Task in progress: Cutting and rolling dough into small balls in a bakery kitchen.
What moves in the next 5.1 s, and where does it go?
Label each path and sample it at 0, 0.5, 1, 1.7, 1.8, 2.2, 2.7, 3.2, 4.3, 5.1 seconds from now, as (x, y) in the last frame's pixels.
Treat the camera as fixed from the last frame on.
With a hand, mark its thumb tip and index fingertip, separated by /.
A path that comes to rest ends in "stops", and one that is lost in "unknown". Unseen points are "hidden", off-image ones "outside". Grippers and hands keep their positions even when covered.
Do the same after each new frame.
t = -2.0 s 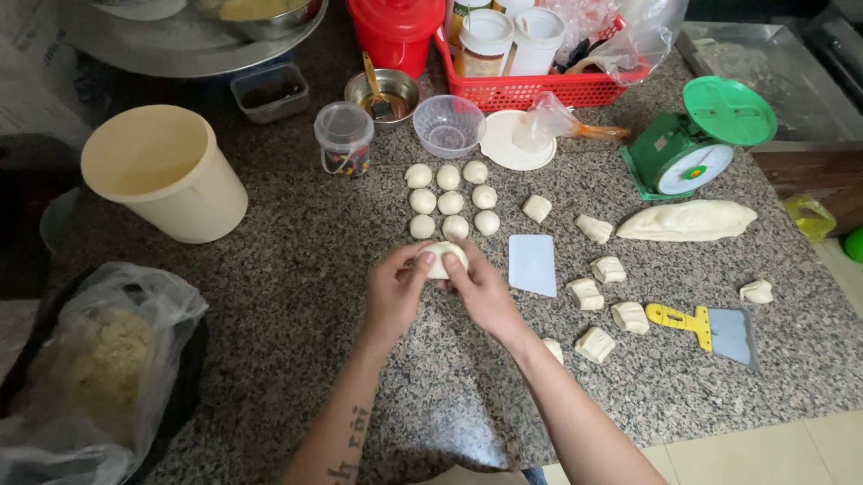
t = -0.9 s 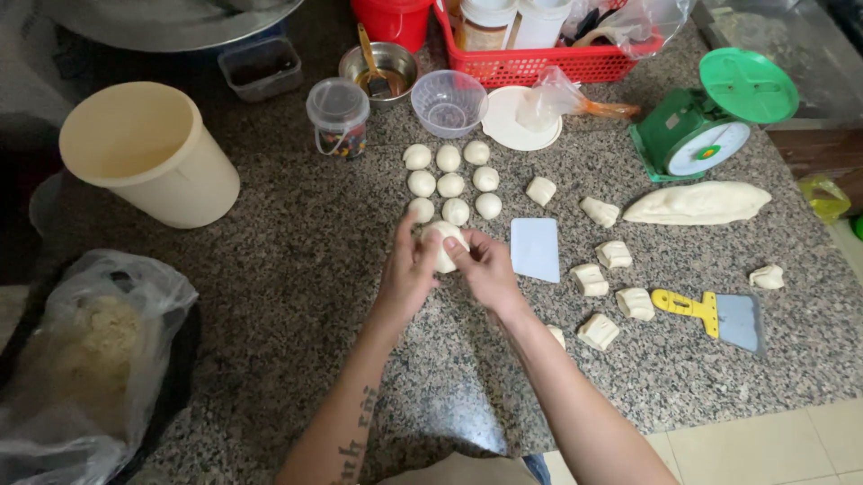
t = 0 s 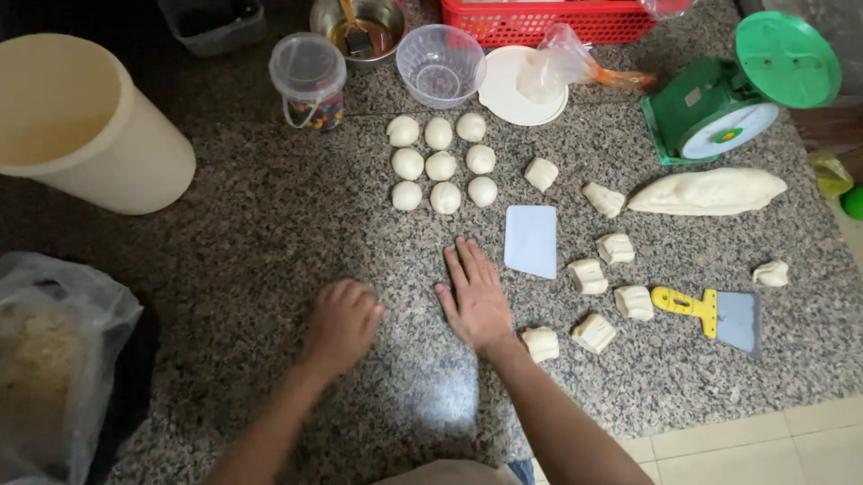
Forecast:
white dough ball: hidden hidden (324, 276) hidden hidden hidden (321, 300) (326, 285) (337, 341) (334, 344)
left hand: (383, 301)/(368, 309) (361, 281)/(347, 294) (347, 265)/(334, 276) (377, 291)/(370, 309) (353, 290)/(343, 300) (359, 295)/(346, 316) (340, 287)/(331, 297) (346, 271)/(336, 281) (357, 333)/(354, 335) (362, 342)/(356, 339)

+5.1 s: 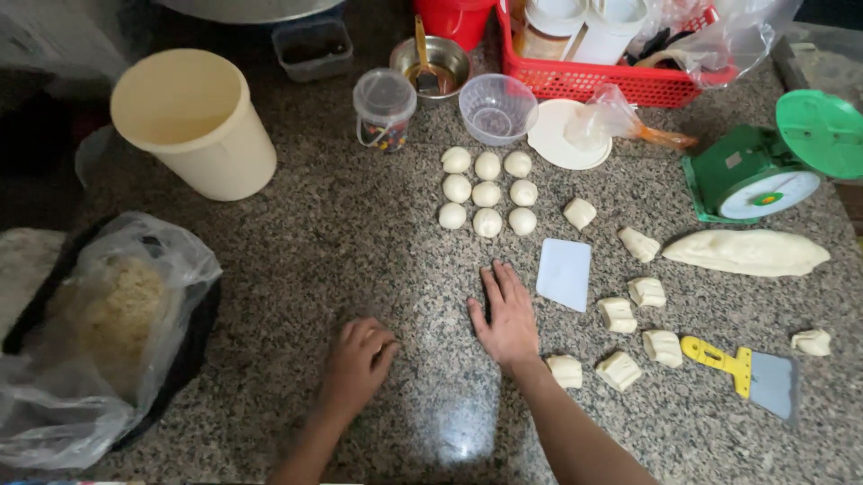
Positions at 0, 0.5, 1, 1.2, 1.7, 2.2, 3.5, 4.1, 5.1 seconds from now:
white dough ball: (369, 343) (367, 344) (459, 239) (452, 243) stops
white dough piece: (564, 372) (561, 374) (559, 376) (546, 356) (430, 318) hidden hidden (379, 263) hidden
left hand: (395, 346)/(390, 343) (372, 356)/(380, 326) (462, 252)/(463, 217) (445, 259)/(437, 216) (385, 286)/(380, 269) (412, 308)/(397, 314) (403, 308)/(392, 319) (399, 255)/(386, 260) (432, 302)/(415, 312)
right hand: (470, 299)/(487, 268) (533, 346)/(541, 316) (548, 379)/(561, 378) (543, 358)/(552, 343) (440, 291)/(442, 259) (499, 311)/(502, 280) stops

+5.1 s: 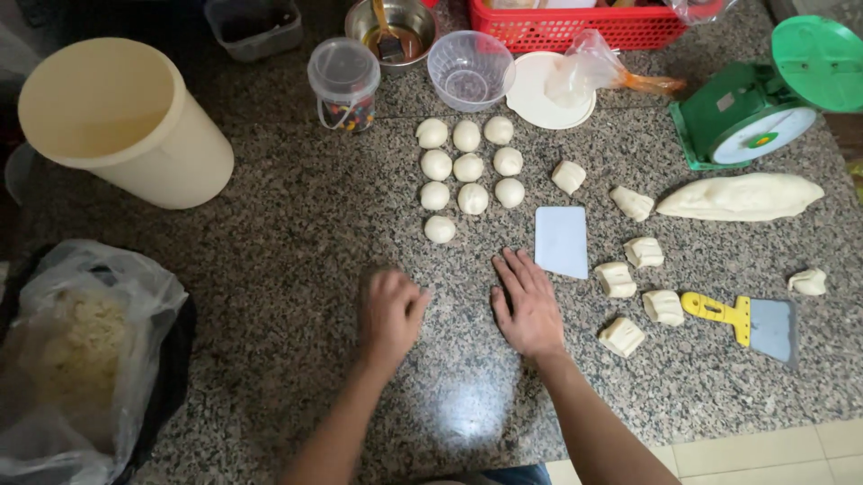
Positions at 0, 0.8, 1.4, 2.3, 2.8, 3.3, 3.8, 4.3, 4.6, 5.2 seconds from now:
white dough piece: hidden hidden hidden (358, 319) (399, 310) (484, 229) stops
white dough piece: (622, 337) (622, 337) (622, 337) (622, 337) (622, 337) (613, 339) (498, 298) (400, 309) (395, 299) (385, 280)
left hand: (428, 290)/(412, 302) (410, 278)/(398, 292) (384, 314)/(374, 324) (377, 307)/(367, 311) (410, 321)/(410, 284) (490, 244)/(497, 201) (360, 290)/(345, 262) (384, 278)/(390, 280) (422, 330)/(405, 348) (377, 248)/(369, 248)
right hand: (493, 290)/(492, 259) (491, 289)/(491, 258) (490, 287)/(491, 257) (494, 286)/(499, 254) (583, 295)/(584, 282) (610, 343)/(626, 317) (502, 308)/(513, 273) (464, 275)/(467, 257) (512, 287)/(519, 255) (512, 286)/(523, 254)

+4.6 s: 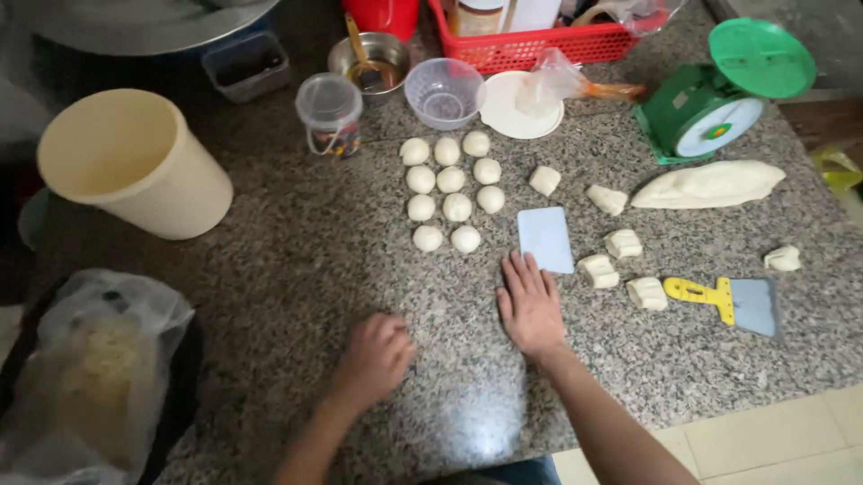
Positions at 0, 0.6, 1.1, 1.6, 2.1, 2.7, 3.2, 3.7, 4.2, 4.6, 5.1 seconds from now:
white dough piece: (386, 310) (375, 292) (366, 277) hidden hidden (353, 304) (354, 284) hidden hidden hidden hidden
left hand: (414, 337)/(398, 356) (366, 264)/(360, 264) (373, 261)/(369, 282) (397, 285)/(392, 298) (404, 308)/(400, 307) (368, 298)/(359, 304) (370, 265)/(362, 281) (382, 285)/(380, 287) (399, 306)/(398, 313) (395, 293)/(387, 309) (397, 325)/(390, 325)

